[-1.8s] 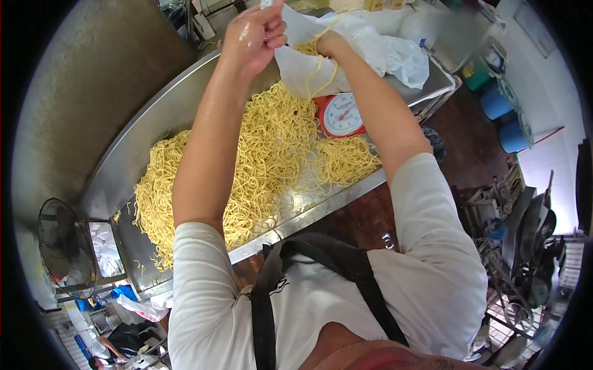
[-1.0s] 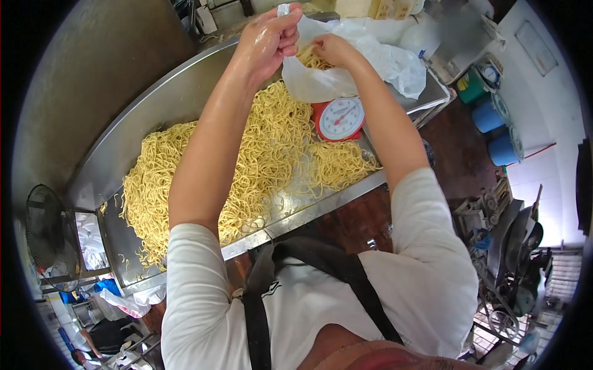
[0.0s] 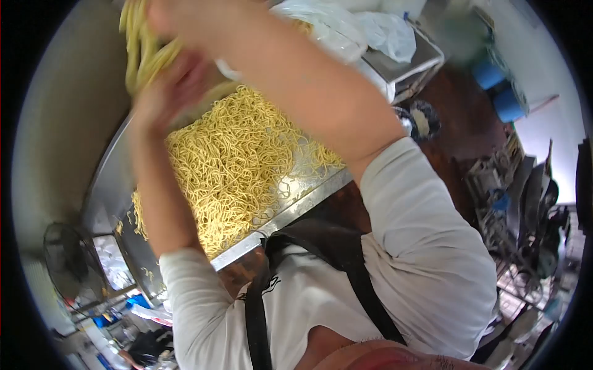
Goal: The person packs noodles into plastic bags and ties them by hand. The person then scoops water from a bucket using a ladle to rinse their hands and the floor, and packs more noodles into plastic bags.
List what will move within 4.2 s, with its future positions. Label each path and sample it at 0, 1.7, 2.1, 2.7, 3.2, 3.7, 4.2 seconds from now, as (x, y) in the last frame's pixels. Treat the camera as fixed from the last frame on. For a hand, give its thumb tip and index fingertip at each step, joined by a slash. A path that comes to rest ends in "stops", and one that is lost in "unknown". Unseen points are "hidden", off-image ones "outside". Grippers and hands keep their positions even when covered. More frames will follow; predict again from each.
white plastic bag of noodles: (320, 32) hidden (241, 222) (255, 205) (269, 204) (260, 210) (250, 219)

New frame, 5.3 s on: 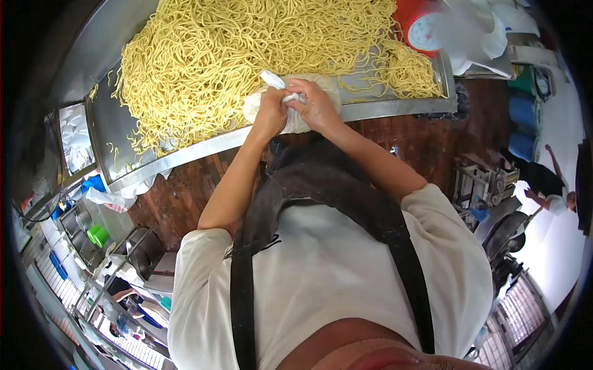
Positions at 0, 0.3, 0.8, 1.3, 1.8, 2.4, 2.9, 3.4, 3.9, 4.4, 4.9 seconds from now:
white plastic bag of noodles: (295, 102) (300, 100) (309, 100) (389, 127) (431, 261) (387, 324) (373, 322) stops
left hand: (285, 103)/(290, 95) (282, 106)/(280, 90) (296, 99)/(299, 90) (356, 115)/(352, 109) (432, 244)/(431, 240) (390, 323)/(390, 320) (374, 320)/(376, 320) (372, 309)/(372, 312) (338, 369)/outside outside outside
right hand: (292, 98)/(291, 83) (300, 105)/(293, 90) (309, 97)/(305, 90) (362, 117)/(369, 111) (424, 277)/(425, 275) (371, 328)/(370, 328) (358, 327)/(358, 326) (349, 332)/(348, 332) outside outside outside

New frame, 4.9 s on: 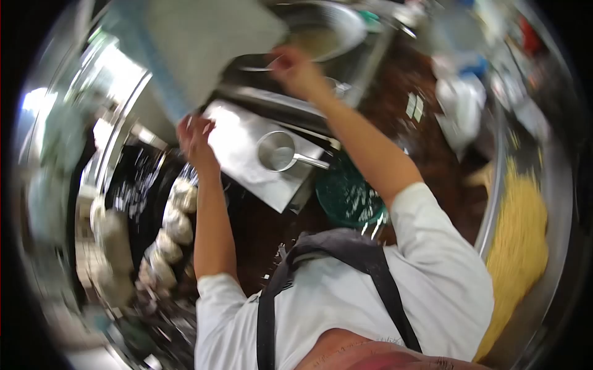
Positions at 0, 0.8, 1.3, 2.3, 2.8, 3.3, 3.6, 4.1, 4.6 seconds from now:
left hand: (198, 119)/(196, 115) (407, 249)/(408, 246) (404, 348)/(403, 346) (430, 360)/(429, 358) outside outside outside unknown
right hand: (272, 71)/(274, 62) (413, 369)/(415, 368) outside outside outside outside outside unknown

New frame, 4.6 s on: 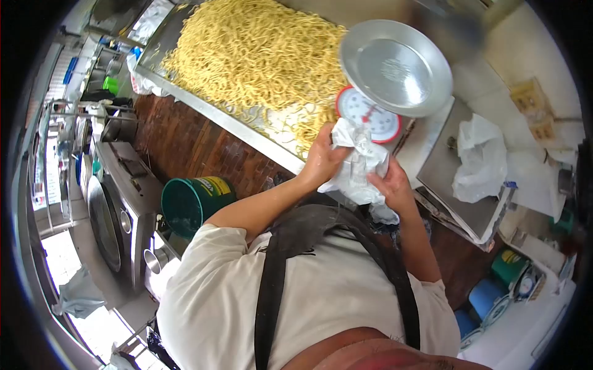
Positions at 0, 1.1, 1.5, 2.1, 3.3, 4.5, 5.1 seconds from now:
white plastic bag: (358, 166) (185, 103) (177, 89) (150, 82) (143, 77) (137, 55) (155, 61)
left hand: (347, 143)/(347, 132) (172, 98)/(180, 99) (161, 88)/(170, 87) (145, 85)/(151, 81) (141, 70)/(146, 69) (137, 49)/(141, 47) (143, 53)/(147, 50)
right hand: (375, 172)/(380, 148) (208, 112)/(219, 107) (219, 92)/(218, 94) (164, 89)/(170, 96) (146, 75)/(150, 75) (138, 63)/(139, 47) (142, 57)/(152, 42)

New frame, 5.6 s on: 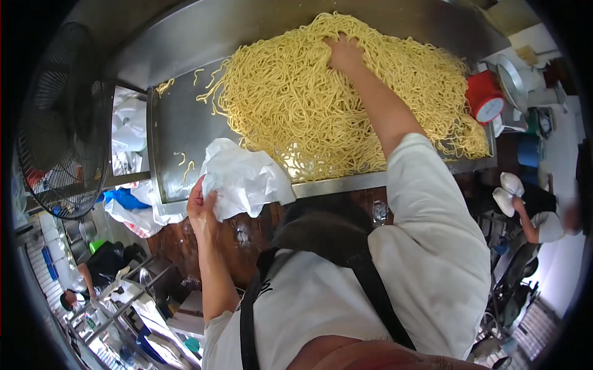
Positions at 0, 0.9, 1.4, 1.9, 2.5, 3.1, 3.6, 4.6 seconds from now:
white plastic bag: (243, 179) (161, 87) (164, 131) (176, 121) (170, 128) (168, 127) (172, 123) (179, 117)
large bunch of yellow noodles: (341, 44) (255, 64) (223, 102) (224, 110) (208, 124) stops
left hand: (213, 190)/(203, 175) (132, 73)/(131, 77) (201, 162)/(189, 147) (196, 155)/(190, 147) (179, 156)/(175, 150) (184, 156)/(178, 152) (188, 153)/(182, 148) (186, 157)/(183, 153)
right hand: (332, 64)/(329, 39) (227, 61)/(229, 28) (184, 108)/(188, 99) (234, 114)/(223, 109) (222, 96)/(214, 89) (225, 118)/(231, 116) (240, 106)/(241, 109) (411, 230)/(417, 225)

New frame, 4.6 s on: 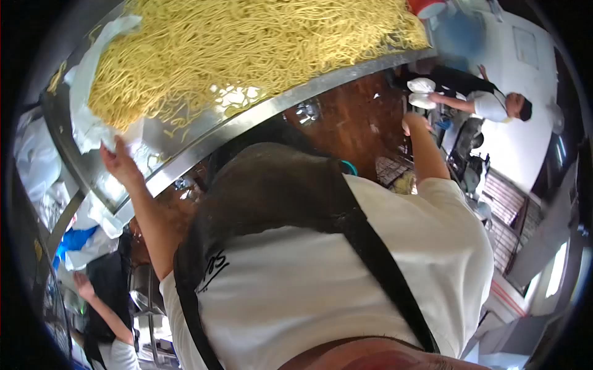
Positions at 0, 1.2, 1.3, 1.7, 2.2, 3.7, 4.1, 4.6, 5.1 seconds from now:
white plastic bag: (88, 92) (75, 82) (72, 87) (74, 96) (87, 115) (68, 136) (75, 135) (60, 124) (50, 119)
large bunch of yellow noodles: (125, 83) (114, 83) (115, 85) (106, 121) hidden hidden hidden hidden hidden
left hand: (117, 137)/(110, 136) (93, 113)/(83, 112) (79, 128)/(67, 127) (92, 132)/(70, 135) (126, 132)/(101, 133) (146, 143)/(120, 123) (126, 132)/(108, 119) (76, 154)/(68, 140) (47, 149)/(49, 114)
right hand: (390, 120)/(392, 114) (135, 67)/(118, 59) (147, 63)/(128, 56) (111, 118)/(99, 117) (128, 93)/(121, 84) (95, 136)/(82, 132) (163, 71)/(147, 66) (150, 80)/(120, 69) (90, 135)/(79, 140)

